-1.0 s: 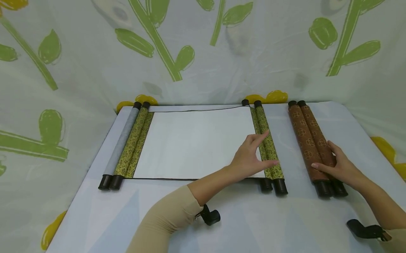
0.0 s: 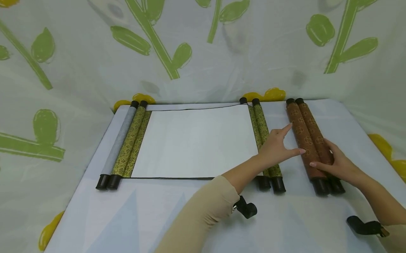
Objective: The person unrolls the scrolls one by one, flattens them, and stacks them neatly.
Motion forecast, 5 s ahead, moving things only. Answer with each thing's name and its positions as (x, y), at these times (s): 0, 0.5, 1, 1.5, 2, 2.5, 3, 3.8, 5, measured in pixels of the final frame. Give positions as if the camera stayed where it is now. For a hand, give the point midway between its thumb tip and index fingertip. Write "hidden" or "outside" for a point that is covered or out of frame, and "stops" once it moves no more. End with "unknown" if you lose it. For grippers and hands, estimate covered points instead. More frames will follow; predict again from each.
reddish-brown patterned scroll: (311, 142) (311, 142) (311, 142) (309, 141) (307, 146) (309, 144) (306, 140) (287, 131) (246, 132)
left hand: (299, 136) (308, 148) (319, 160) (317, 160) (318, 162) (320, 164) (319, 164) (298, 155) (246, 153)
right hand: (319, 150) (320, 149) (320, 146) (314, 147) (310, 152) (313, 153) (310, 149) (288, 140) (247, 138)

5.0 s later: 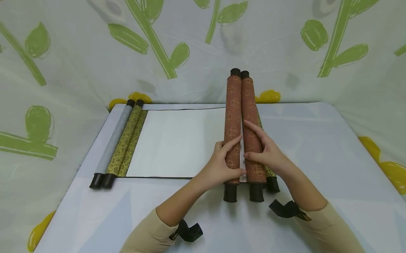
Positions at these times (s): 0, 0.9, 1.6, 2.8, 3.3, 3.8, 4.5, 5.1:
reddish-brown patterned scroll: (242, 132) (235, 135) (233, 137) (234, 133) stops
left hand: (243, 153) (230, 149) (223, 146) (218, 144) (221, 145) (216, 143) (219, 145) (215, 144)
right hand: (244, 137) (238, 138) (245, 137) (246, 135) (244, 139) (250, 134) (251, 135) (258, 131)

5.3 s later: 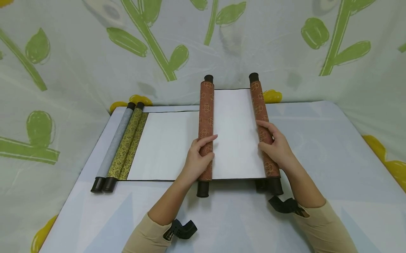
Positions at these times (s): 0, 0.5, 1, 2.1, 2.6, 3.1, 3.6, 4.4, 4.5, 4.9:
left hand: (214, 145) (215, 146) (209, 143) (207, 141) (208, 140) (204, 141) (201, 138) stops
right hand: (258, 132) (253, 135) (258, 131) (261, 131) (260, 134) (265, 133) (266, 131) (270, 130) stops

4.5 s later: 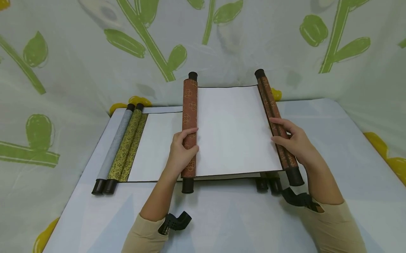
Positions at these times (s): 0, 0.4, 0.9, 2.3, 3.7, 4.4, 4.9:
left hand: (196, 138) (198, 137) (195, 138) (191, 135) (192, 135) (185, 134) (188, 135)
right hand: (271, 128) (270, 129) (272, 129) (278, 125) (284, 122) stops

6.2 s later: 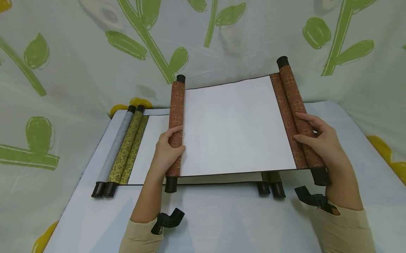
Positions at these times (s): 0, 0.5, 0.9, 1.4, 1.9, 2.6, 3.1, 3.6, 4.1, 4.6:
left hand: (182, 137) (180, 134) (181, 136) (176, 135) (177, 136) (172, 133) (173, 135) (169, 132) (172, 135) (167, 134)
right hand: (294, 124) (299, 123) (299, 123) (301, 123) (303, 124) (305, 123) stops

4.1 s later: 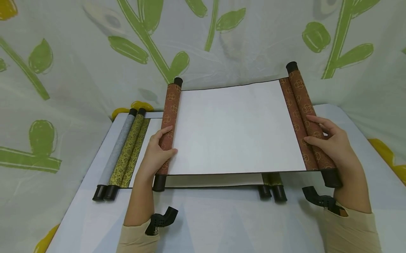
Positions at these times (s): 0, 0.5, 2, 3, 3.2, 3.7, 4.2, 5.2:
reddish-brown patterned scroll: (237, 126) (236, 127) (232, 126) (230, 127) (228, 126) (225, 128) (223, 136) (208, 148)
left hand: (172, 138) (168, 137) (160, 137) (154, 135) (151, 134) (146, 132) (143, 141) (134, 151)
right hand: (306, 126) (307, 127) (310, 126) (313, 127) (311, 127) (308, 129) (299, 133) (281, 149)

